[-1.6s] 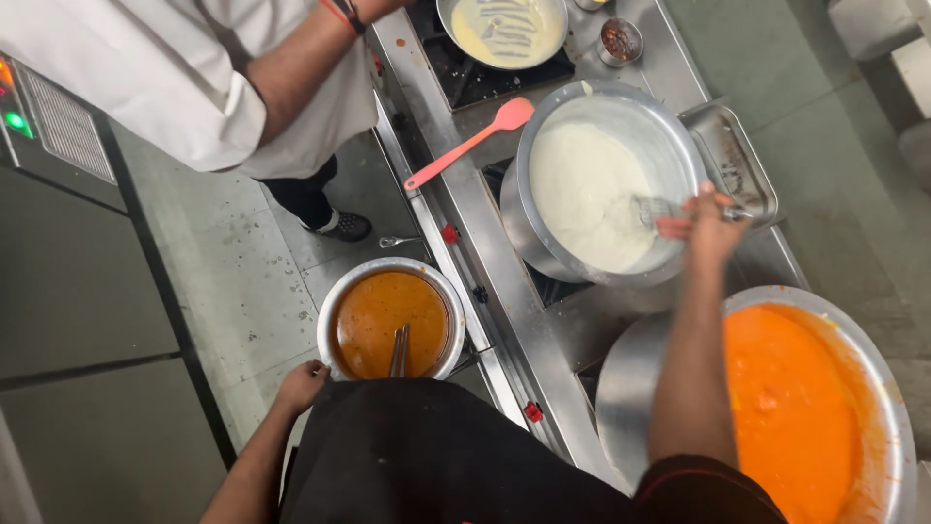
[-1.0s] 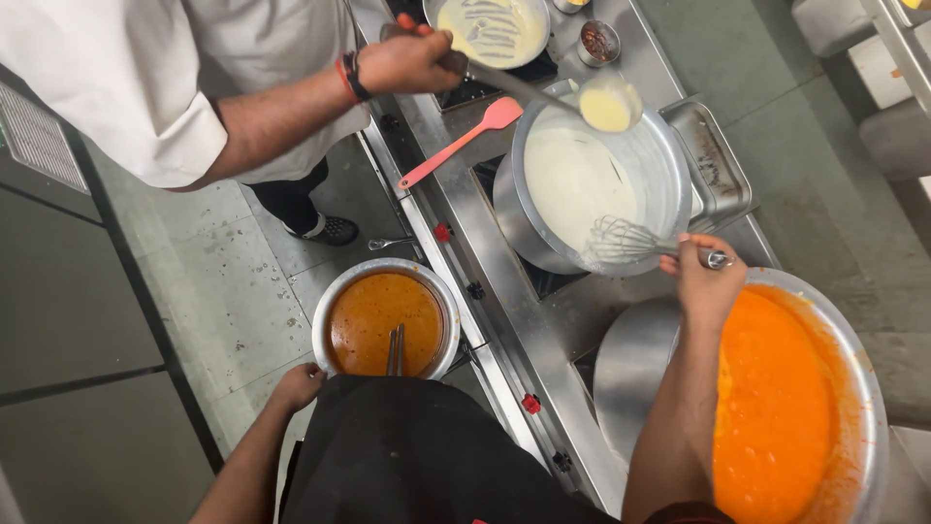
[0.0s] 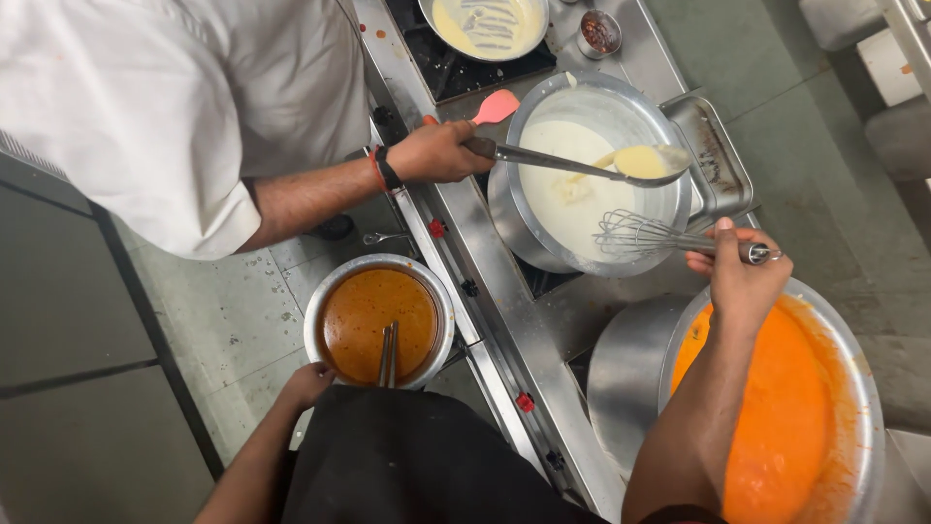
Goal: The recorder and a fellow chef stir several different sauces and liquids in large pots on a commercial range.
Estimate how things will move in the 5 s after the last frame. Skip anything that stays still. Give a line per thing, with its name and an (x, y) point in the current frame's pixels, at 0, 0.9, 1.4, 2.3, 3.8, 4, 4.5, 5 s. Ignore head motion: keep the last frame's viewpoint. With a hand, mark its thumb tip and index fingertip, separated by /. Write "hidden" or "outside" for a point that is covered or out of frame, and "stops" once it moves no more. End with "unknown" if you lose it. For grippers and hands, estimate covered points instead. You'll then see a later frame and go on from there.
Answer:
metal balloon whisk: (681, 242) (683, 234) (635, 247) (610, 203) (538, 169) (528, 197) (515, 172) (552, 126)
left hand: (334, 370)/(328, 370) (366, 358)/(360, 361) (319, 382)/(315, 381) (318, 385)/(313, 385) (256, 313)/(256, 312) (316, 277)/(319, 279) (540, 193)/(535, 189) (583, 135)/(558, 142)
right hand: (725, 219)/(717, 234) (729, 208)/(720, 221) (705, 219)/(686, 232) (653, 180)/(649, 200) (585, 164)/(572, 177) (548, 172)/(533, 190) (482, 229)/(495, 228) (356, 409)/(355, 410)

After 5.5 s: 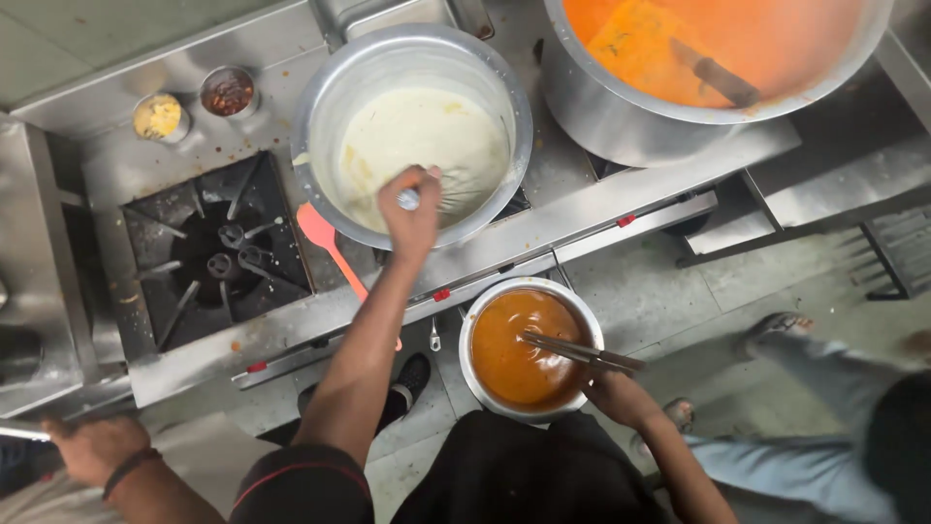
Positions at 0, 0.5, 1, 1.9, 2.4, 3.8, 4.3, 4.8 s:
metal balloon whisk: (433, 194) (419, 161) (384, 174) (416, 194) (403, 162) (388, 188) (409, 173) (443, 185)
left hand: (428, 166)/(422, 192) (425, 156)/(416, 184) (392, 150)/(383, 181) (412, 158)/(408, 188) (415, 148)/(411, 177) (397, 147)/(393, 177) (417, 139)/(416, 165) (458, 154)/(454, 180)
right hand: (584, 385)/(583, 378) (584, 388)/(582, 379) (603, 384)/(597, 370) (601, 385)/(603, 384) (603, 384)/(604, 389) (606, 388)/(604, 392) (603, 389)/(601, 392) (600, 393)/(597, 395)

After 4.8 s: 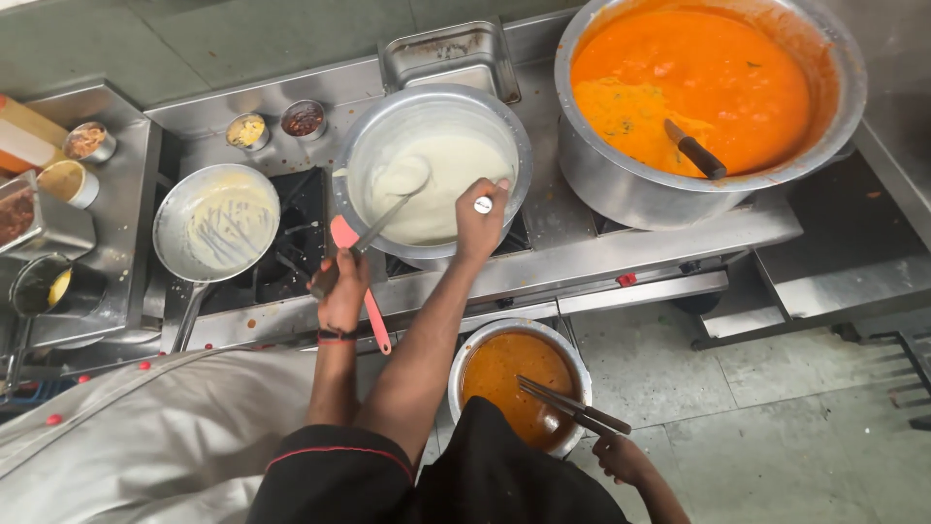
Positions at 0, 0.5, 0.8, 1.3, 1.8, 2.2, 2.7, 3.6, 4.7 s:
metal balloon whisk: (484, 205) (479, 205) (471, 209) (460, 207) (466, 190) (470, 186) (458, 202) (455, 171) (443, 195)
left hand: (503, 182)/(495, 203) (501, 183)/(491, 204) (493, 188)/(485, 209) (477, 183)/(467, 209) (475, 198)/(466, 212) (485, 198)/(474, 205) (465, 188)/(462, 215) (473, 161)/(463, 182) (453, 175)/(448, 194)
right hand: (598, 450)/(596, 452) (597, 438)/(591, 430) (596, 431)/(595, 436) (561, 405)/(561, 406) (445, 319)/(447, 312) (436, 309)/(441, 308) (524, 407)/(524, 410) (584, 422)/(576, 408) (576, 431)/(574, 434)

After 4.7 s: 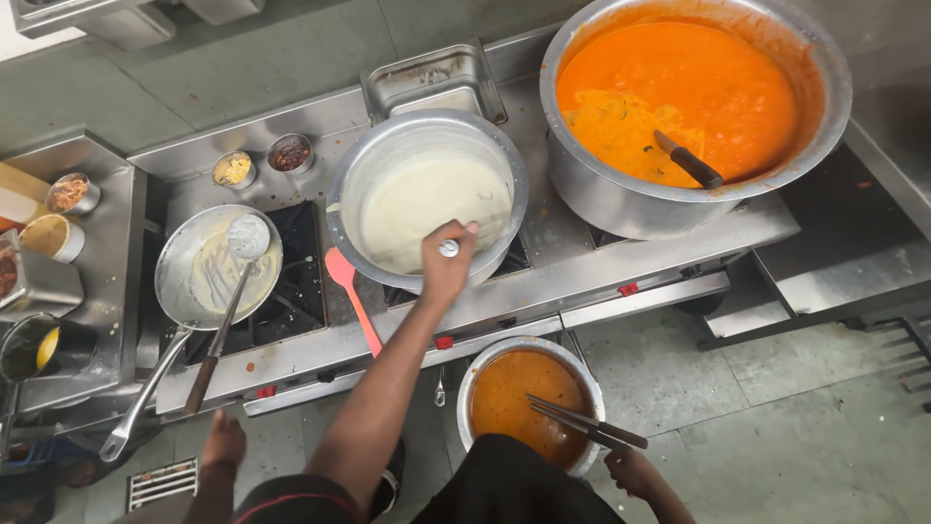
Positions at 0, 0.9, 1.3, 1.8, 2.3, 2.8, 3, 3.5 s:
metal balloon whisk: (457, 240) (443, 230) (461, 240) (450, 218) (412, 221) (400, 234) (425, 246) (486, 219)
left hand: (465, 220)/(462, 238) (456, 215)/(452, 231) (467, 219)/(462, 236) (455, 203)/(454, 225) (432, 206)/(422, 226) (426, 223)/(414, 241) (432, 229)/(420, 254) (484, 210)/(476, 228)
right hand: (608, 460)/(606, 462) (604, 498)/(600, 498) (621, 487)/(614, 484) (637, 517)/(633, 516) (597, 500)/(594, 498) (566, 500)/(565, 499) (569, 498)/(568, 498) (693, 240)/(700, 228)

